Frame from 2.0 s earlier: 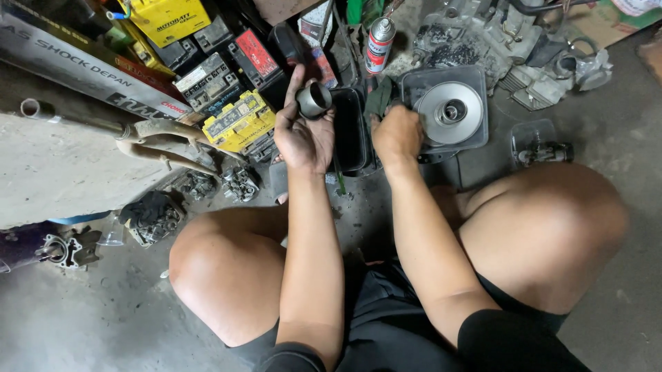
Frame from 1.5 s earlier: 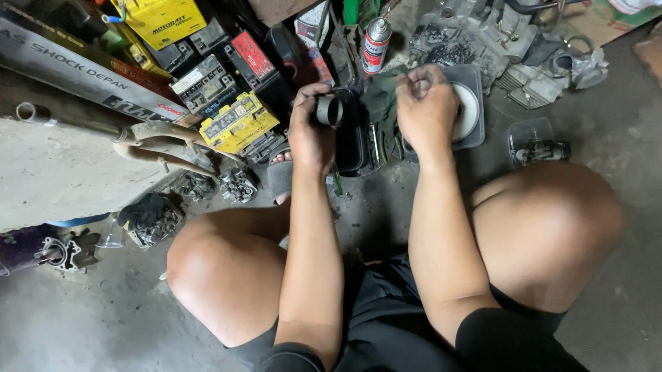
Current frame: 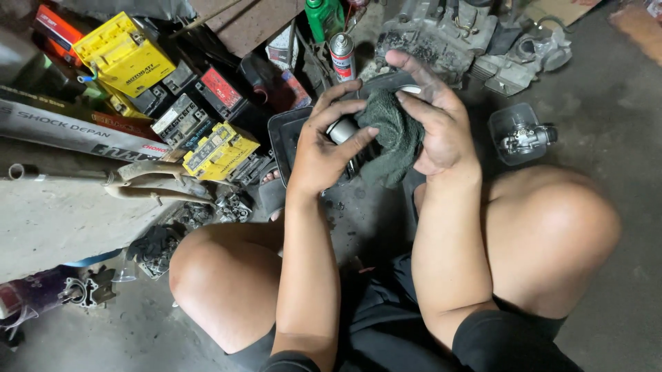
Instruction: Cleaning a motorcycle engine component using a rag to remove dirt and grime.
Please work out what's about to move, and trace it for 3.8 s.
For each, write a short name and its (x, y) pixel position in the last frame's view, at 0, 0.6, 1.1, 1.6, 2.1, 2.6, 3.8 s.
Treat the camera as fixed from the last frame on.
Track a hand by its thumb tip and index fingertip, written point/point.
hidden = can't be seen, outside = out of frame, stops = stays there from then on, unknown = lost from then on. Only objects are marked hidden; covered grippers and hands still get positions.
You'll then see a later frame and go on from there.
flanged metal sleeve: (342, 132) (340, 124) (348, 121) (358, 118) (380, 121) (354, 115) (359, 120)
dark green rag: (391, 136) (385, 119) (356, 113) (364, 104) (365, 124) (345, 121) (341, 115)
left hand: (374, 135)/(367, 107) (301, 97)/(333, 82) (313, 100)/(332, 73) (280, 119)/(343, 66) (308, 98)/(340, 83) (324, 109)/(349, 96) (348, 105)/(344, 96)
right hand: (399, 99)/(392, 59) (387, 96)/(397, 73) (353, 146)/(344, 115) (346, 125)/(344, 85) (400, 99)/(389, 72) (357, 102)/(361, 81) (390, 83)/(372, 85)

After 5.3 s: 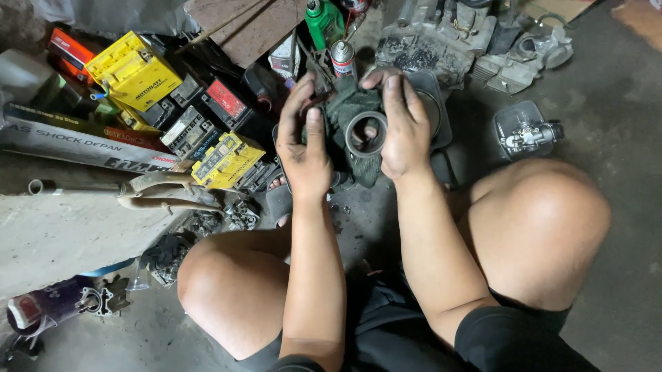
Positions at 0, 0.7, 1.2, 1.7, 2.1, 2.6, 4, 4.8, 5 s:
flanged metal sleeve: (366, 133) (325, 112) (318, 117) (298, 120) (288, 139) (280, 139) (225, 157) (258, 129) (254, 125)
dark green rag: (354, 116) (356, 101) (350, 100) (334, 105) (326, 124) (304, 116) (285, 143) (286, 119) (287, 120)
left hand: (315, 108)/(311, 83) (353, 138)/(325, 91) (350, 139)/(316, 94) (325, 139)/(283, 85) (310, 121)/(308, 119) (301, 128)/(285, 103) (233, 137)/(238, 139) (258, 130)/(241, 103) (254, 128)/(233, 100)
right hand: (392, 79)/(366, 84) (372, 121)/(358, 56) (351, 101)/(362, 58) (331, 106)/(338, 75) (341, 96)/(333, 82) (300, 143)/(299, 76) (290, 137)/(278, 111) (282, 128)/(279, 117) (276, 152)/(271, 123)

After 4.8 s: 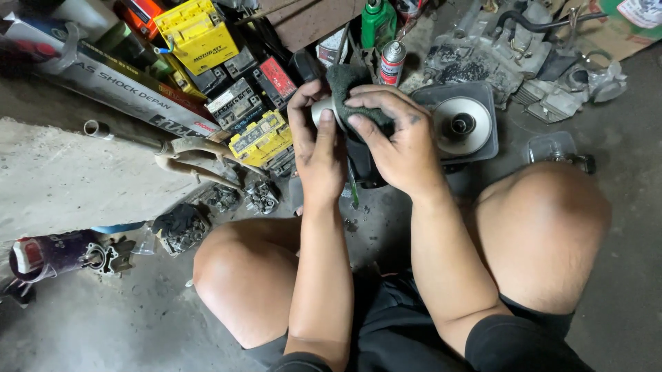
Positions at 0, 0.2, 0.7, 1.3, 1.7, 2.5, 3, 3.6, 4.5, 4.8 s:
flanged metal sleeve: (325, 112) (321, 107) (334, 108) (354, 119) (387, 82) (381, 89) (334, 110) (309, 102) (326, 123) (331, 130)
dark green rag: (357, 106) (357, 108) (365, 122) (368, 164) (378, 132) (371, 137) (356, 133) (389, 84) (354, 118) (358, 115)
left hand: (326, 112)/(313, 83) (322, 109)/(305, 79) (344, 119)/(323, 75) (353, 126)/(324, 72) (383, 141)/(362, 94) (350, 115)/(326, 71) (330, 121)/(320, 85) (303, 108)/(303, 82) (308, 108)/(329, 81) (292, 113)/(319, 82)
right hand: (351, 115)/(351, 103) (339, 137)/(340, 108) (359, 148)/(347, 109) (359, 146)/(345, 122) (386, 98)/(370, 80) (372, 115)/(363, 85) (351, 139)/(338, 126) (379, 110)/(359, 72) (338, 145)/(336, 129) (332, 149)/(336, 117)

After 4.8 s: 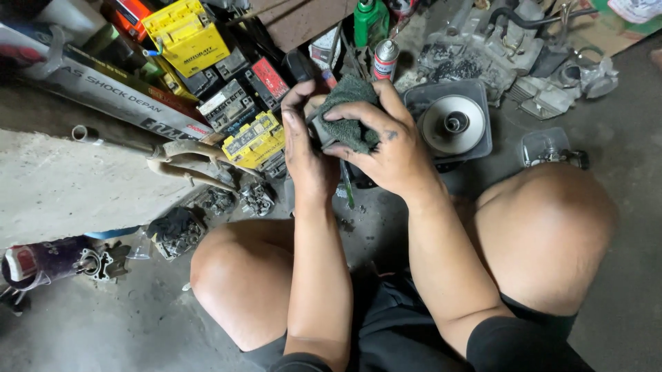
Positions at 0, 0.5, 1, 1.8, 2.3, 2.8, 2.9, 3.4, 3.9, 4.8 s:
flanged metal sleeve: (323, 129) (325, 128) (326, 117) (334, 140) (338, 134) (341, 131) (343, 132) (347, 126) (351, 121) (345, 115)
dark green rag: (350, 114) (366, 108) (373, 111) (363, 114) (365, 112) (367, 112) (367, 111) (360, 112) (378, 110) (374, 103)
left hand: (283, 113)/(310, 81) (364, 129)/(300, 85) (322, 131)/(311, 94) (319, 129)/(328, 73) (292, 128)/(323, 77) (300, 123)/(323, 78) (309, 121)/(328, 79) (310, 117)/(330, 83) (321, 127)/(328, 89) (336, 104)/(334, 91)
right hand: (324, 149)/(327, 116) (340, 125)/(342, 108) (344, 133)/(354, 113) (336, 169)/(343, 116) (346, 167)/(345, 113) (351, 164)/(348, 109) (355, 167)/(347, 113) (361, 152)/(344, 121) (362, 152)/(363, 99) (349, 137)/(353, 100)

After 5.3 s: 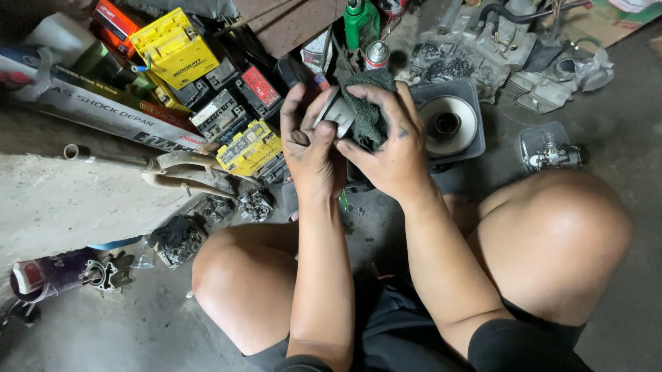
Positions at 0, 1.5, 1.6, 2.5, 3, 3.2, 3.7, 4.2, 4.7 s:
flanged metal sleeve: (335, 114) (319, 109) (318, 114) (313, 120) (320, 117) (327, 120) (321, 121) (334, 116) (328, 120)
dark green rag: (369, 109) (355, 115) (351, 121) (349, 109) (351, 112) (355, 111) (351, 112) (369, 121) (366, 117)
left hand: (329, 124)/(298, 90) (310, 115)/(306, 79) (302, 121)/(303, 79) (294, 120)/(317, 87) (304, 126)/(296, 81) (322, 137)/(299, 84) (316, 127)/(324, 108) (333, 140)/(315, 89) (309, 129)/(314, 93)
right hand: (341, 140)/(354, 90) (336, 139)/(331, 113) (333, 151)/(332, 126) (336, 132)/(323, 103) (322, 139)/(332, 89) (328, 134)/(333, 90) (324, 152)/(327, 92) (340, 142)/(347, 108) (323, 150)/(350, 95)

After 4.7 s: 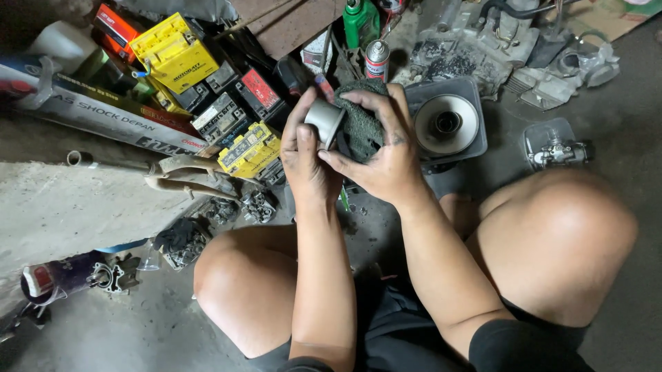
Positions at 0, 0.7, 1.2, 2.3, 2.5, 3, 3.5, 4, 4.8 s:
flanged metal sleeve: (325, 122) (330, 116) (313, 127) (325, 122) (330, 119) (326, 105) (319, 109) (328, 117) (319, 127)
dark green rag: (362, 119) (365, 113) (346, 117) (363, 108) (370, 109) (367, 107) (361, 108) (368, 109) (356, 127)
left hand: (306, 132)/(311, 95) (313, 125)/(314, 85) (296, 133)/(303, 85) (304, 135)/(323, 91) (301, 120)/(327, 80) (327, 117)/(324, 103) (311, 128)/(325, 80) (345, 137)/(298, 81) (288, 134)/(288, 78)
right hand: (321, 152)/(346, 97) (329, 144)/(347, 97) (317, 152)/(322, 105) (344, 126)/(334, 98) (348, 119)/(340, 95) (351, 128)/(336, 91) (349, 126)/(333, 93) (347, 130)/(339, 91) (340, 147)/(333, 128)

